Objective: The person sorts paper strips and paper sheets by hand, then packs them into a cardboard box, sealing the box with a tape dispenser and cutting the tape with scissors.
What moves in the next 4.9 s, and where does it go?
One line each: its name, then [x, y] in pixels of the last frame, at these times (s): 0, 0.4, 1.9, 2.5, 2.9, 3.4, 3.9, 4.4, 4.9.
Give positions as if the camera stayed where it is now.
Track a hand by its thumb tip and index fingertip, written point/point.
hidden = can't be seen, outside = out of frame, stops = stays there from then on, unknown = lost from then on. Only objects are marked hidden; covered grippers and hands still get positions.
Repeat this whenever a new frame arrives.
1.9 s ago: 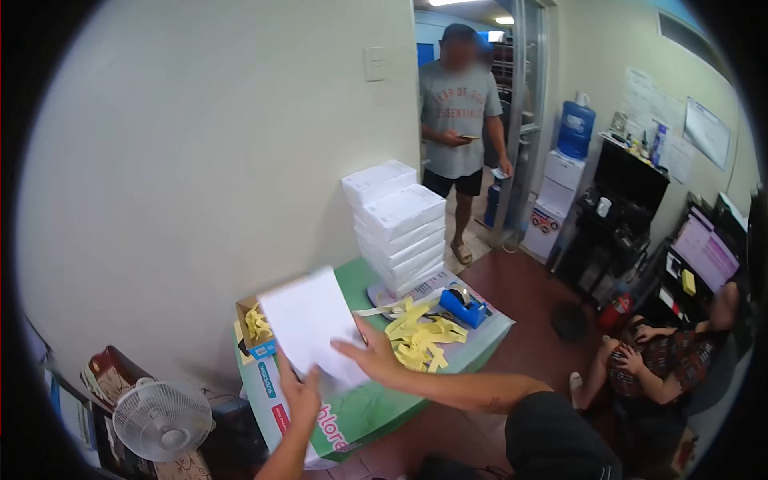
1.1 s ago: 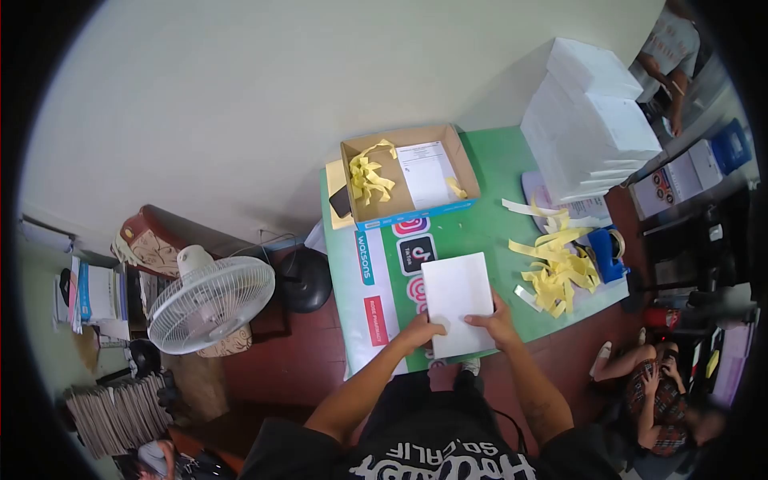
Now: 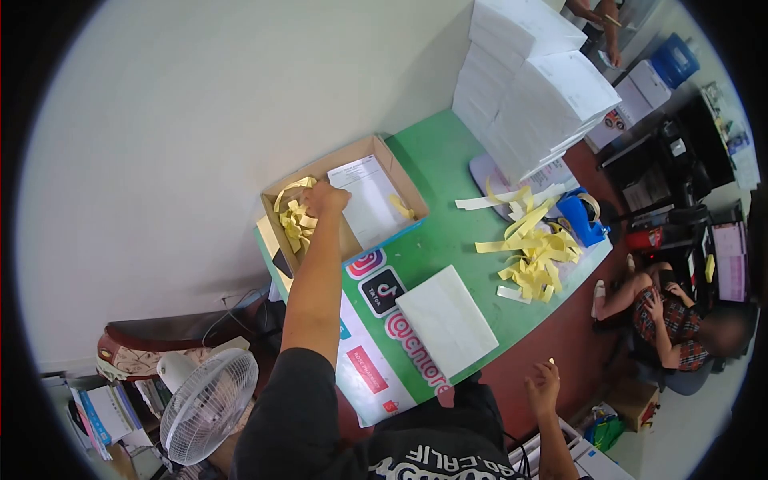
printed white paper sheet: [370, 199] [341, 182] [461, 311] [478, 309] [477, 309] [481, 310] [483, 308] [482, 309] [472, 312]
left hand: [349, 193]/[327, 188] [333, 196]/[330, 195] [446, 326]/[422, 308] [495, 349]/[472, 312] [496, 355]/[474, 311] [499, 353]/[477, 312] [497, 353]/[480, 312] [494, 353]/[477, 314] [486, 346]/[475, 315]
right hand: [526, 381]/[536, 366] [527, 351]/[542, 329] [488, 321]/[492, 296] [598, 231]/[615, 219] [600, 226]/[599, 224] [600, 228]/[598, 226] [604, 239]/[604, 239] [594, 276]/[591, 275] [499, 352]/[509, 340]

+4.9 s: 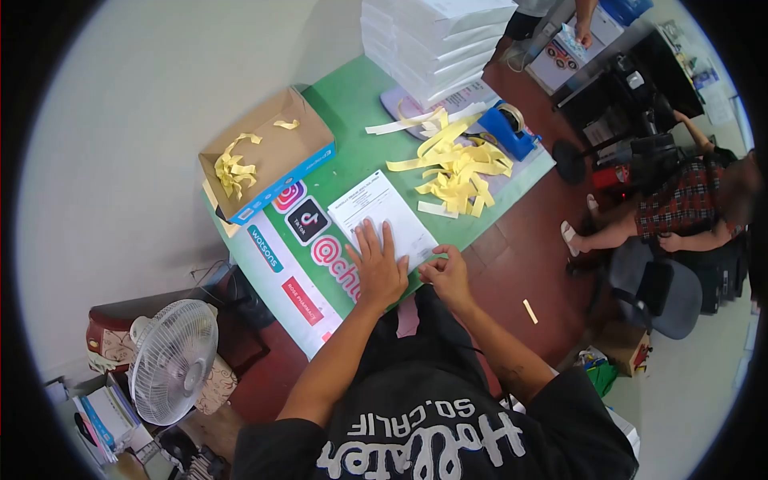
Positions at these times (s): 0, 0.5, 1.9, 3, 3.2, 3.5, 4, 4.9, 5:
white paper-wrapped package: [384, 226] [384, 226] [383, 225] [350, 253] stops
printed white paper sheet: [382, 222] [379, 223] [382, 220] [367, 227] [368, 226] [369, 227] [368, 228] [350, 244] [353, 238]
left hand: [405, 258]/[384, 224] [404, 258]/[381, 226] [407, 258]/[382, 225] [367, 231]/[339, 213] [370, 230]/[339, 214] [372, 230]/[341, 213] [372, 230]/[340, 212] [380, 230]/[350, 210] [381, 229]/[349, 209]
right hand: [421, 265]/[433, 253] [417, 262]/[431, 254] [437, 255]/[450, 212] [530, 137]/[530, 137] [531, 136]/[531, 138] [534, 136]/[533, 137] [544, 158]/[542, 155] [381, 214]/[379, 208] [381, 215]/[381, 207]

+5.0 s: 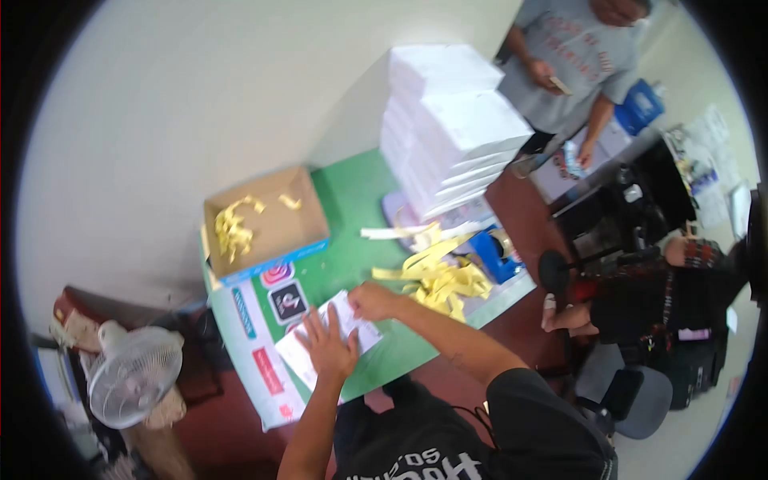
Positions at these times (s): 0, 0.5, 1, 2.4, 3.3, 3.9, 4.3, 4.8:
white paper-wrapped package: [324, 336] [324, 336] [324, 336] [324, 336] [316, 333] [326, 338] [330, 344] [349, 333]
printed white paper sheet: [326, 335] [322, 338] [321, 339] [327, 336] [324, 332] [332, 338] [332, 344] [352, 342]
left hand: [354, 332]/[329, 308] [355, 334]/[340, 302] [359, 329]/[335, 301] [359, 328]/[328, 303] [358, 339]/[331, 303] [306, 334]/[300, 332] [312, 344]/[300, 335] [336, 364]/[333, 337]
right hand: [357, 318]/[358, 310] [358, 315]/[354, 315] [363, 309]/[352, 300] [365, 308]/[362, 284] [343, 327]/[355, 316] [364, 361]/[359, 363] [335, 369]/[339, 360] [371, 358]/[373, 327]

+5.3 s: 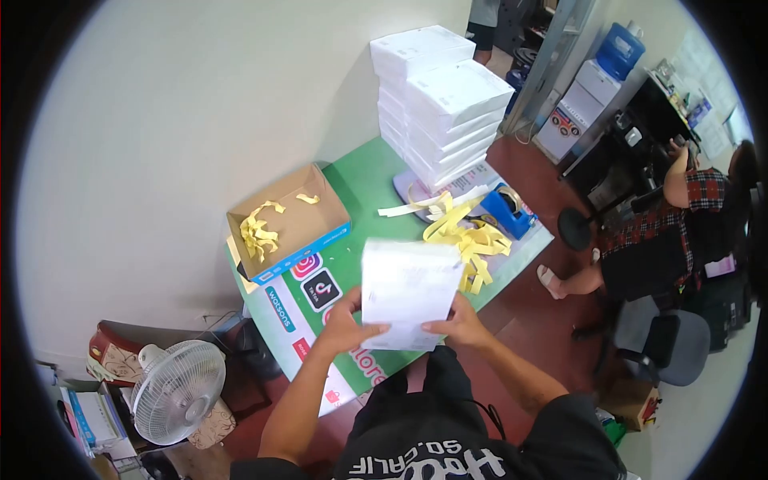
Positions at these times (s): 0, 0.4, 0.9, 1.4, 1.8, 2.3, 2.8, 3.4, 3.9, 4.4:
white paper-wrapped package: [408, 294] [488, 80] [467, 83] [457, 74] [462, 82] stops
printed white paper sheet: [408, 302] [487, 77] [465, 73] [455, 68] stops
blue tape dispenser: [509, 210] [509, 210] [509, 210] [509, 210] [509, 210] [509, 210] [509, 210] [509, 210] [509, 211] [503, 253]
pile of yellow paper strips: [470, 240] [470, 240] [470, 240] [470, 240] [470, 240] [452, 236] [443, 220] [437, 234] [433, 224] [433, 224]
left hand: [383, 324]/[374, 284] [380, 213]/[368, 191] [410, 109]/[380, 114] [444, 73]/[411, 71] [454, 258]/[412, 217] [458, 279]/[421, 249] [434, 273]/[407, 233] [407, 212]/[404, 203] [430, 307]/[415, 282] [441, 317]/[421, 285]
right hand: [424, 328]/[425, 290] [514, 88]/[493, 88] [544, 77]/[538, 76] [510, 57]/[498, 59] [527, 213]/[528, 192] [465, 266]/[483, 233] [472, 240]/[467, 229] [462, 200]/[451, 191] [520, 227]/[535, 204] [520, 266]/[529, 244]

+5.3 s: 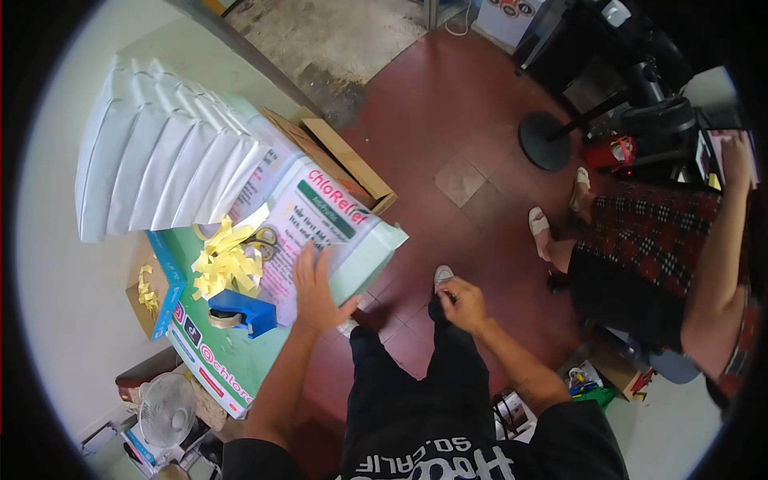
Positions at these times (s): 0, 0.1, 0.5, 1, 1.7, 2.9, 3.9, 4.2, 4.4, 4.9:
exercise bike cardboard box: [322, 158] [322, 158] [322, 158] [312, 164] [443, 203] [504, 239] [498, 420] [493, 418] [488, 414] [496, 404]
open brown cardboard box with cables: [354, 162] [354, 162] [354, 162] [345, 154] hidden [453, 203] stops
left hand: [356, 296]/[325, 251] [360, 285]/[325, 237] [363, 280]/[323, 236] [362, 283]/[328, 244] [366, 278]/[327, 234] [485, 353]/[470, 332] [457, 477]/[472, 456] [449, 478]/[465, 459] [441, 475]/[455, 458] [358, 437]/[358, 432]
right hand: [442, 294]/[441, 290] [462, 281]/[461, 276] [401, 221]/[402, 216] [378, 190]/[380, 190] [511, 219]/[513, 222] [540, 354]/[545, 325] outside/[487, 476] [469, 469]/[484, 468] [465, 464]/[486, 469] [397, 450]/[398, 445]

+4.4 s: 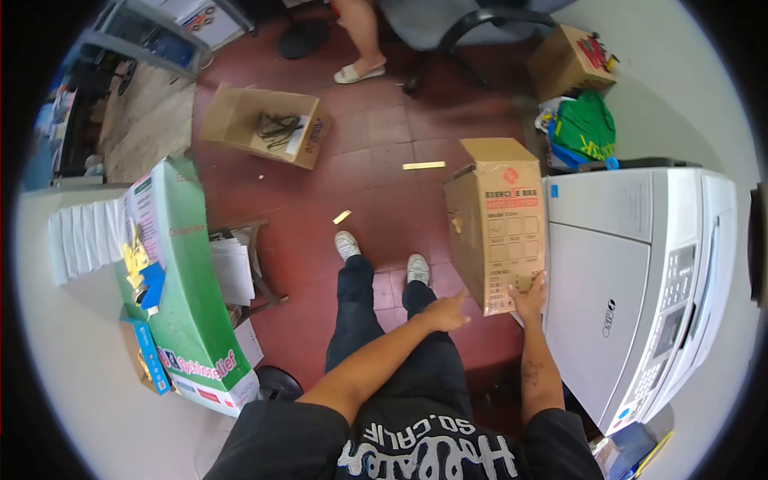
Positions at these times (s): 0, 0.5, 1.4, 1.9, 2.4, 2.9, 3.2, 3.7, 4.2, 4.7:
blue tape dispenser: [150, 286] [150, 286] [150, 286] [149, 286] [162, 349] [158, 361] stops
exercise bike cardboard box: [496, 226] [491, 209] [491, 209] [491, 209] hidden hidden hidden hidden hidden hidden
black and yellow scissors: [139, 237] [139, 237] [139, 237] [139, 237] [139, 237] [135, 240] [129, 249] [121, 244] [122, 232] [116, 228]
pile of yellow paper strips: [134, 263] [134, 263] [134, 263] [134, 263] [134, 263] [134, 263] [129, 280] [150, 283] stops
long yellow paper strip: hidden hidden hidden hidden hidden hidden hidden [132, 252] [117, 281] [137, 319]
left hand: [467, 322]/[466, 287] [330, 350]/[329, 346] [220, 262]/[213, 264] [145, 270]/[150, 296] [168, 349]/[165, 361] [165, 368]/[157, 382] [117, 304]/[113, 302] [136, 273]/[135, 269] [118, 290]/[117, 290] [145, 322]/[149, 322]
right hand: [509, 289]/[547, 272] [389, 336]/[386, 330] [311, 145]/[306, 149] [229, 150]/[230, 152] [134, 242]/[128, 239] [140, 242]/[129, 232] [134, 249]/[128, 245] [124, 237]/[126, 232] [134, 225]/[127, 222] [125, 248]/[124, 248]

